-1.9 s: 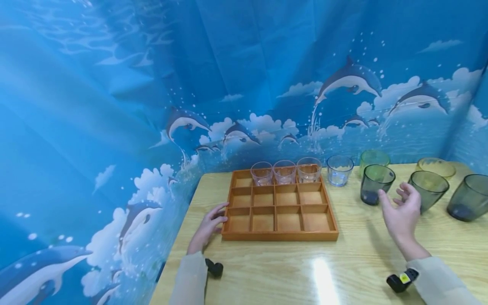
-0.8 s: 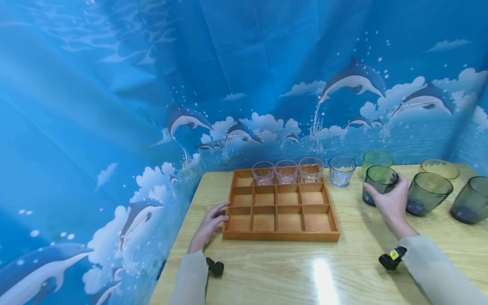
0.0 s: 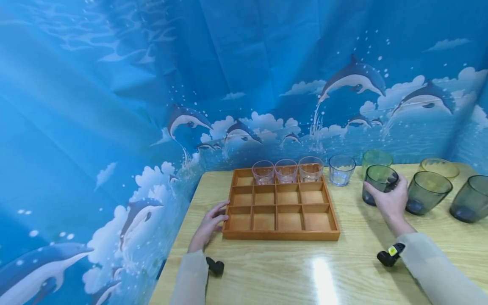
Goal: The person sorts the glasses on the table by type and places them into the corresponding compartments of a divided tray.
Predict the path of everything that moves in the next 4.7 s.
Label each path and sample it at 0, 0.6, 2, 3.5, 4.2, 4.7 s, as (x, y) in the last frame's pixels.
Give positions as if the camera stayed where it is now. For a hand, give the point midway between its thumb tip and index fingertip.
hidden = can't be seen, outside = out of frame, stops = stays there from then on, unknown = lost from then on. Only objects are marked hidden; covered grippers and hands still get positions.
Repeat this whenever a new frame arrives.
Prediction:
dark gray glass: (379, 184) (377, 187) (345, 182) (293, 178) (274, 178) (265, 180)
right hand: (382, 176) (381, 178) (346, 177) (293, 173) (273, 172) (264, 174)

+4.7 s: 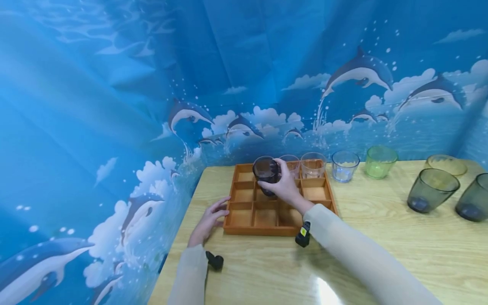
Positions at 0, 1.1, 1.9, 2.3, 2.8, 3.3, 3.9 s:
right hand: (266, 171) (266, 179) (282, 183) (297, 187) (326, 192) (351, 195) (382, 199)

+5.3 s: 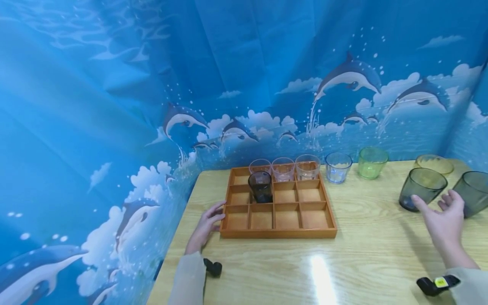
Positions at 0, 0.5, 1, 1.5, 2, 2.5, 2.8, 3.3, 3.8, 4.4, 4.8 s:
dark gray glass: (421, 188) (421, 188) (419, 187) (418, 187) (408, 191) (398, 191) (390, 193) (376, 191) (364, 188) (342, 180) (311, 171)
right hand: (436, 194) (432, 186) (426, 179) (422, 180) (413, 183) (403, 183) (394, 184) (378, 184) (365, 182) (340, 172) (311, 165)

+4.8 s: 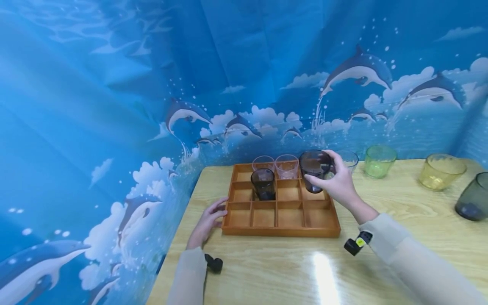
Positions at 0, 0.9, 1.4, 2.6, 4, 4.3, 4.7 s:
dark gray glass: (315, 171) (291, 177) (289, 180) stops
right hand: (315, 164) (291, 169) (287, 172) (291, 178) (323, 180) (334, 180) (349, 184)

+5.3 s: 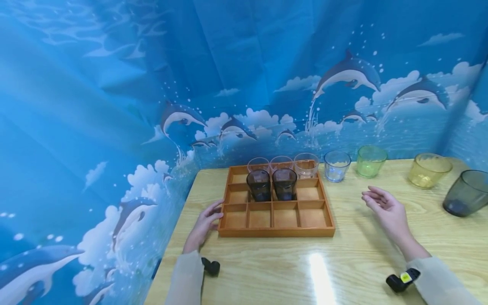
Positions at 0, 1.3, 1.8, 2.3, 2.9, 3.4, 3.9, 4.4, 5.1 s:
dark gray glass: (466, 193) (466, 193) (466, 193) (465, 192) (465, 192) (460, 195) (445, 192) (423, 190) (397, 188)
right hand: (366, 193) (481, 200) outside (485, 190) (485, 188) (483, 190) (453, 186) (431, 183) (403, 182)

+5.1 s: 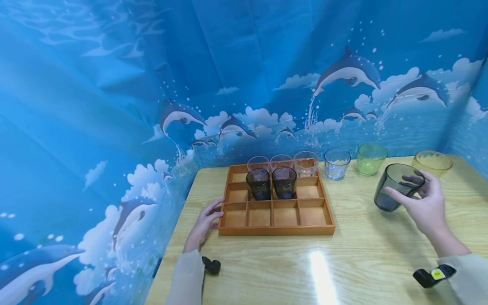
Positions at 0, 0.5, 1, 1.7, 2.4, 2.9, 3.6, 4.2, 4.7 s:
dark gray glass: (396, 186) (370, 181) (341, 178) (319, 173) (312, 179) stops
right hand: (403, 180) (374, 175) (344, 171) (322, 166) (315, 174) (314, 176) (323, 180) (345, 169) (344, 161)

